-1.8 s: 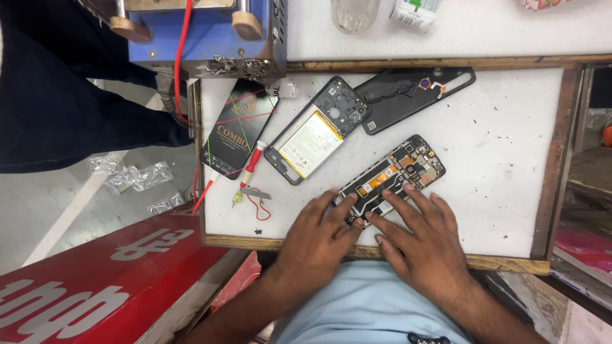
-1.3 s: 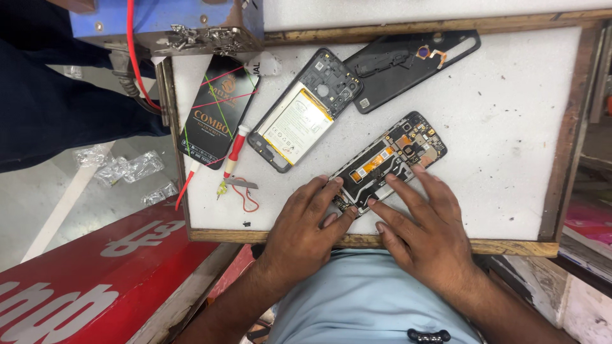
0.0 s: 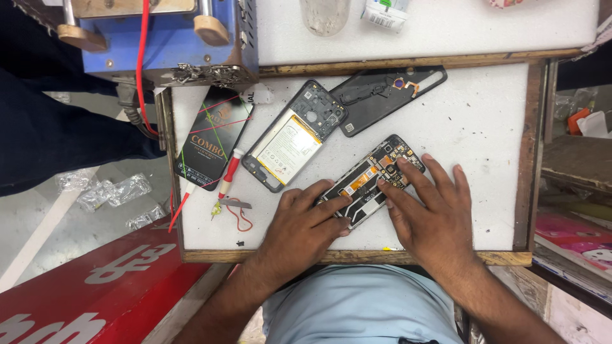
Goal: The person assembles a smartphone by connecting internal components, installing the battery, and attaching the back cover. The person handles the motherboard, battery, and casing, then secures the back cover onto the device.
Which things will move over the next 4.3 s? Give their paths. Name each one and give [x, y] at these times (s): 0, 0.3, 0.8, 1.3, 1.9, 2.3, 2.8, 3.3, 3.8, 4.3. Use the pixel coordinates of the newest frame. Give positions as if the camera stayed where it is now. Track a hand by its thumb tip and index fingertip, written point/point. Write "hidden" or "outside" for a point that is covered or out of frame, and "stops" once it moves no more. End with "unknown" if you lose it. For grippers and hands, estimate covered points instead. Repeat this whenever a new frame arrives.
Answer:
left hand: [345, 233]/[344, 225] [344, 231]/[344, 223] [354, 192]/[378, 166] [352, 189]/[379, 166] [375, 209]/[398, 192] [392, 219]/[400, 195] [394, 210]/[403, 183] [389, 208]/[403, 186] [391, 209]/[402, 180] [391, 211]/[403, 180]
right hand: [390, 208]/[383, 185] [387, 215]/[396, 172] [435, 200]/[431, 169] [429, 211]/[430, 177] [422, 207]/[412, 182] [423, 208]/[418, 179] [426, 204]/[421, 176] [424, 207]/[417, 179] [421, 207]/[415, 181] [420, 202]/[418, 174]

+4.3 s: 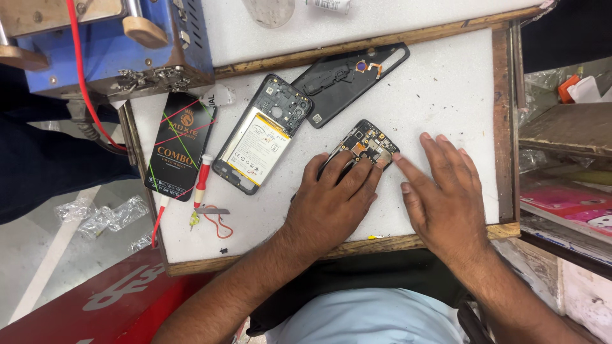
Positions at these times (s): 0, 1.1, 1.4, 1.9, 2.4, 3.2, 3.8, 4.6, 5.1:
open phone chassis with motherboard: [350, 169] [340, 171] stops
thin metal pry blade: [212, 210] [217, 206] [269, 196] [369, 179] [381, 171] hidden hidden hidden [399, 110]
left hand: [373, 199]/[379, 165] [217, 214]/[211, 201] [217, 215]/[210, 207] [357, 199]/[364, 185] [374, 184]/[377, 178] [379, 186]/[380, 183] [377, 189]/[379, 179] [373, 180]/[371, 170] [378, 152]/[381, 129]
right hand: [403, 186]/[398, 158] [400, 171]/[386, 158] [402, 170]/[383, 158] [404, 163]/[385, 157] [404, 163]/[384, 157] [405, 162]/[383, 157] [404, 164]/[384, 158] [390, 168]/[389, 159] [393, 168]/[393, 158]

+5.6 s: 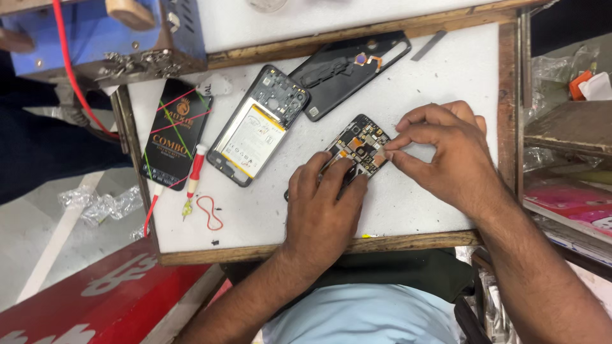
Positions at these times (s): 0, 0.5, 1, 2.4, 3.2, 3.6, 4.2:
open phone chassis with motherboard: [338, 167] [345, 167] [347, 164] [346, 163] [352, 163] [352, 163] [346, 169]
left hand: [358, 192]/[361, 177] [367, 187]/[379, 163] [371, 182]/[376, 163] [369, 183]/[377, 163] [365, 182]/[370, 162] [362, 181]/[369, 162] [290, 192]/[294, 178]
right hand: [391, 159]/[391, 150] [393, 159]/[395, 151] [393, 158]/[393, 146] [416, 157]/[397, 145] [404, 182]/[390, 170] [403, 180]/[389, 165] [398, 192]/[382, 176]

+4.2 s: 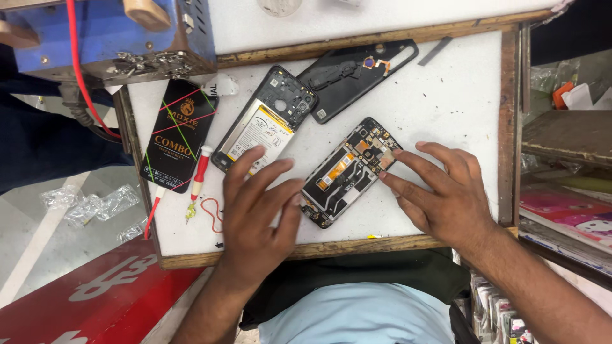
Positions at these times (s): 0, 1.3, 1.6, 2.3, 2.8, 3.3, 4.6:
white battery with yellow edges: [260, 139] [261, 137] [262, 138] [340, 192] [345, 179] [349, 183] [337, 177]
left hand: [293, 196]/[299, 182] [276, 170]/[253, 132] [272, 167]/[249, 133] [343, 227]/[336, 193] [353, 214]/[345, 181] [345, 215]/[349, 182] [250, 212]/[256, 207]
right hand: [398, 195]/[383, 179] [434, 191]/[446, 176] [430, 194]/[427, 198] [408, 175]/[398, 152] [393, 171]/[389, 153] [380, 174]/[391, 154] [368, 224]/[355, 204]

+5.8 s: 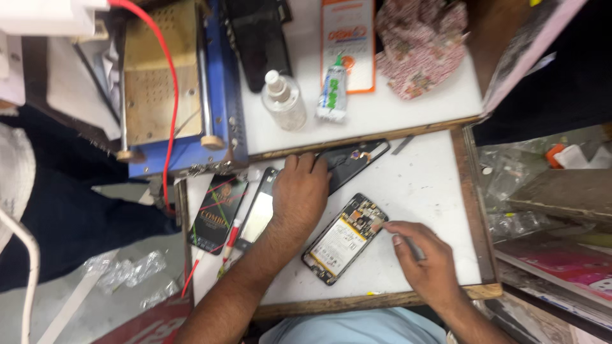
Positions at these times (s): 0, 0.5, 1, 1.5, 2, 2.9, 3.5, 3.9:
small black speaker module: [325, 176] [320, 180] [350, 200] [282, 262] [287, 271] [295, 286] [323, 299] [319, 302]
left hand: [329, 180]/[324, 166] [315, 178]/[316, 172] [299, 212]/[298, 200] [284, 268]/[286, 251] [301, 323]/[303, 283] [284, 289]/[286, 269] [314, 316]/[301, 294] [332, 334]/[315, 309]
right hand: [398, 240]/[391, 226] [387, 235]/[380, 220] [364, 203]/[360, 189] [348, 276]/[340, 270] [355, 285]/[344, 270] [349, 288]/[344, 277] [334, 322]/[335, 317] [327, 333]/[329, 326]

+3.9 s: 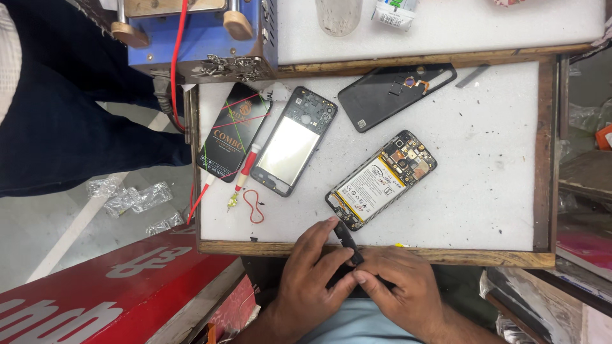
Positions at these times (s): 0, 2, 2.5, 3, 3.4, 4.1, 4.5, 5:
small black speaker module: [348, 243] [347, 213] [345, 211] [342, 216] [341, 215] [345, 215] [350, 218] [357, 222]
left hand: [362, 277]/[348, 249] [363, 237]/[340, 215] [351, 235]/[338, 210] [343, 230]/[331, 202] [334, 224]/[331, 203] [332, 231]/[335, 203] [346, 224]/[339, 206] [354, 214]/[347, 199]

